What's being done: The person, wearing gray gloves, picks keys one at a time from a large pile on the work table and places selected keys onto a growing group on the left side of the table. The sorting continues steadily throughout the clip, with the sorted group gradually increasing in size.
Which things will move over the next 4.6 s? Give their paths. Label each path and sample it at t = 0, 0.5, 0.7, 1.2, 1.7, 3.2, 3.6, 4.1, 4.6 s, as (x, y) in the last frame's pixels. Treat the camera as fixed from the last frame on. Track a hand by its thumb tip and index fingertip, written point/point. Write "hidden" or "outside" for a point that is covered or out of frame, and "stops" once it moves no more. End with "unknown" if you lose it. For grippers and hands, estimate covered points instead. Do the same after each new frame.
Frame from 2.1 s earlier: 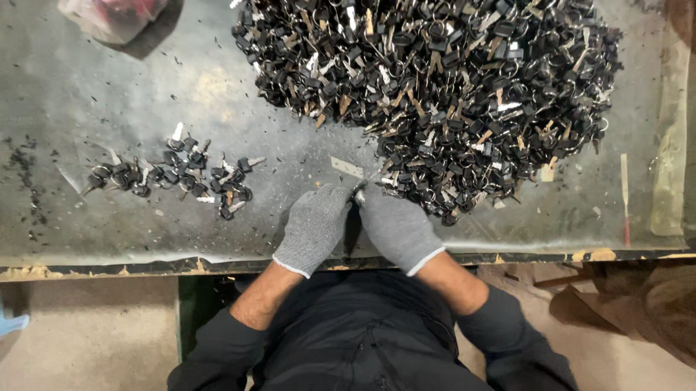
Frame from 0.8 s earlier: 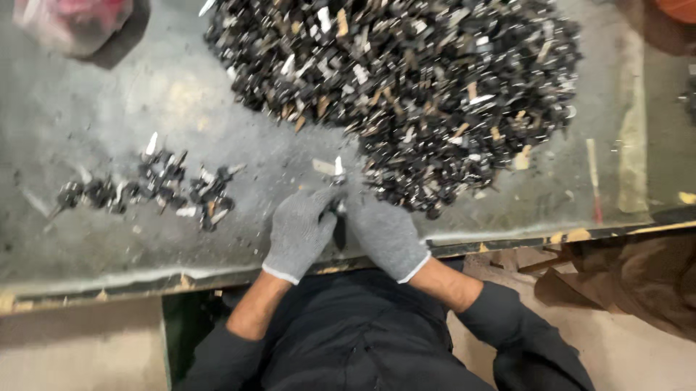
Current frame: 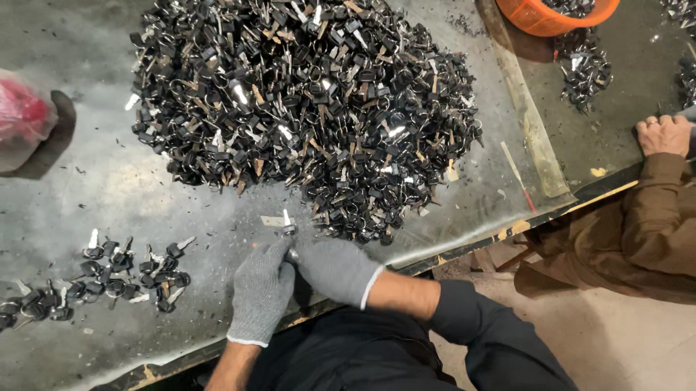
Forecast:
small metal blade tool: (294, 254) (296, 252) (305, 258) (304, 251) (309, 248) (307, 247) (302, 235) (300, 244) (295, 244)
left hand: (284, 263)/(290, 237) (283, 265)/(283, 248) (286, 263)/(278, 265) (289, 267)/(285, 273) (299, 274)/(291, 265) (291, 255)/(286, 245) (290, 254)/(287, 245) (285, 254)/(286, 239) (281, 256)/(280, 244)
right hand: (301, 260)/(304, 248) (306, 257)/(306, 236) (313, 270)/(313, 260) (316, 251)/(319, 242) (310, 262)/(307, 229) (303, 260)/(310, 244) (319, 258)/(318, 241) (299, 255)/(304, 248) (304, 256)/(308, 237)

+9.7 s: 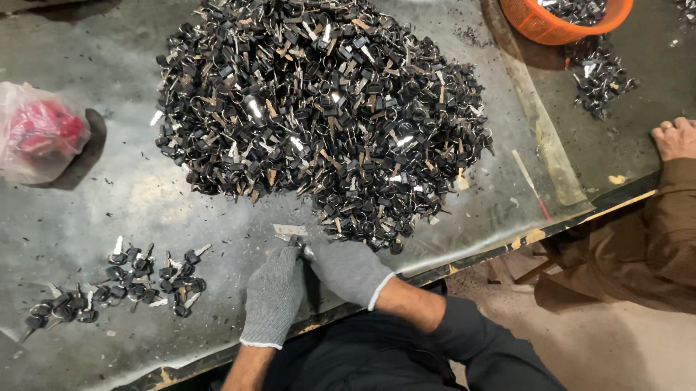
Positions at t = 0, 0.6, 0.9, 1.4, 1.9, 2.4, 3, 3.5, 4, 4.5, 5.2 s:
small metal blade tool: (308, 252) (307, 253) (310, 252) (307, 267) (303, 259) (301, 258) stops
right hand: (313, 263)/(320, 251) (320, 259)/(328, 253) (312, 265)/(320, 256) (319, 266)/(319, 251) (314, 270)/(318, 259) (315, 263)/(318, 257) (319, 260)/(318, 228) (314, 265)/(314, 237) (310, 269)/(314, 250) (322, 258)/(325, 249) (310, 260)/(310, 244)

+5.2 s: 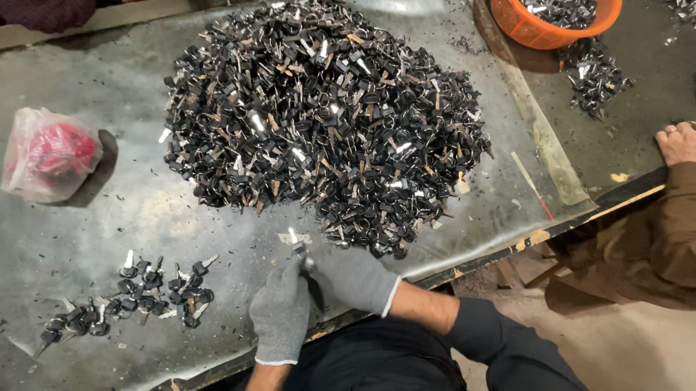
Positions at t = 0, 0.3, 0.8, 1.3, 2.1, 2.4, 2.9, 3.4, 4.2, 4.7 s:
pair of black-headed keys on a ring: (299, 251) (311, 259) (307, 256) (310, 261) (313, 253) (308, 252) (306, 251) (118, 270) (51, 288) (51, 288)
pair of black-headed keys on a ring: hidden hidden hidden hidden hidden hidden hidden hidden (325, 222) (318, 270)
small metal blade tool: (309, 263) (313, 268) (316, 260) (319, 269) (326, 260) (335, 265) (323, 260) (333, 266) (354, 267) (329, 269)
small cluster of black-headed keys: (130, 300) (130, 300) (130, 300) (130, 300) (130, 300) (130, 300) (130, 300) (88, 319) (70, 343) (70, 343)
left hand: (299, 273)/(297, 255) (305, 280)/(300, 278) (304, 279)/(299, 280) (309, 278)/(306, 274) (311, 276)/(305, 275) (308, 271)/(302, 270) (298, 270)/(294, 273) (165, 262)/(142, 248) (327, 227)/(320, 208) (315, 291)/(322, 275)
right hand: (316, 268)/(315, 253) (324, 270)/(327, 260) (321, 280)/(325, 260) (324, 272)/(335, 260) (329, 270)/(338, 258) (341, 278)/(336, 250) (330, 272)/(333, 254) (330, 280)/(336, 253) (336, 271)/(342, 248) (337, 280)/(315, 249)

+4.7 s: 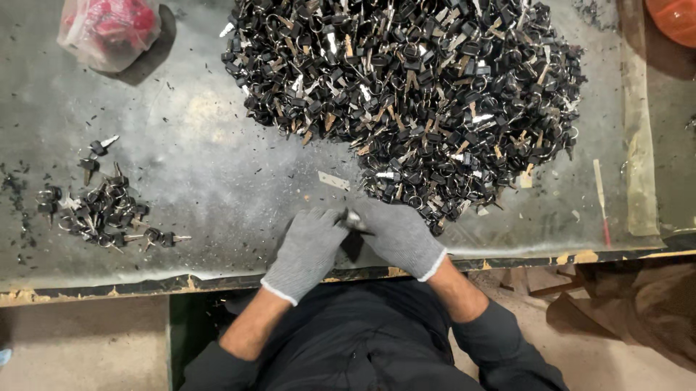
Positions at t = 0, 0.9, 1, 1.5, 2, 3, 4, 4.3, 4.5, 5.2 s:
pair of black-headed keys on a ring: (344, 217) (342, 203) (344, 203) (345, 201) (346, 192) (347, 201) (356, 204) (348, 207) (345, 201) (344, 198)
small metal blade tool: (355, 219) (350, 212) (346, 213) (345, 211) (345, 205) (347, 215) (357, 214) (360, 214) (352, 209) (350, 211)
left hand: (334, 235)/(345, 223) (329, 218)/(329, 208) (328, 223)/(330, 208) (329, 220)/(332, 207) (324, 224)/(337, 199) (331, 223)/(326, 223) (348, 202)/(362, 189) (334, 220)/(337, 207) (336, 220)/(337, 207) (332, 216)/(333, 202)
right hand: (359, 232)/(347, 196) (349, 226)/(360, 197) (345, 226)/(358, 216) (350, 218)/(358, 212) (360, 217)/(365, 212) (337, 233)/(348, 221) (359, 232)/(369, 224) (357, 232)/(368, 204) (353, 224)/(359, 191) (350, 227)/(363, 211)

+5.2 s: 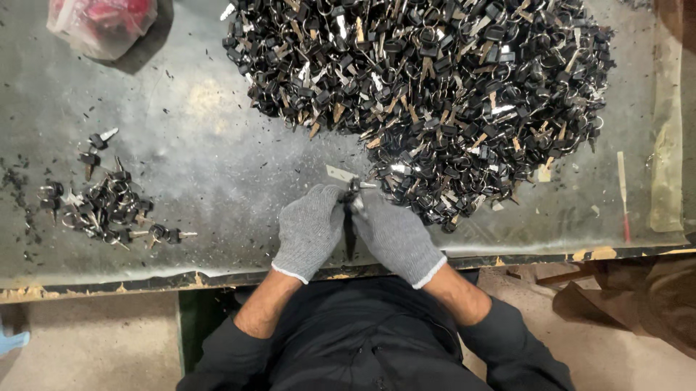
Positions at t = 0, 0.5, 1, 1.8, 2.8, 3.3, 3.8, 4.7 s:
left hand: (340, 208)/(340, 194) (342, 209)/(346, 197) (345, 207)/(348, 193) (341, 209)/(344, 194) (343, 205)/(344, 192) (340, 206)/(346, 185) (338, 211)/(351, 190) (344, 211)/(335, 212)
right hand: (358, 220)/(371, 202) (365, 213)/(373, 202) (374, 209)/(381, 201) (362, 211)/(372, 191) (362, 206)/(374, 196) (368, 216)/(370, 184) (356, 217)/(371, 188) (369, 209)/(382, 199)

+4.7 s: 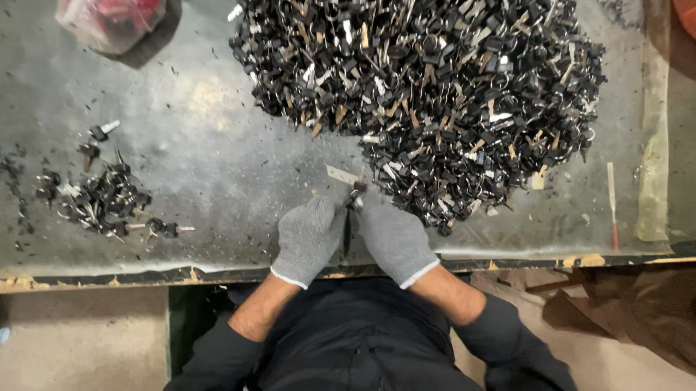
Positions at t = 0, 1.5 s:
pair of black-headed keys on a ring: (357, 191) (160, 213)
small metal blade tool: (359, 202) (389, 210)
left hand: (341, 212)/(332, 213) (368, 158)/(372, 150)
right hand: (366, 211)/(379, 202) (369, 205)/(392, 185)

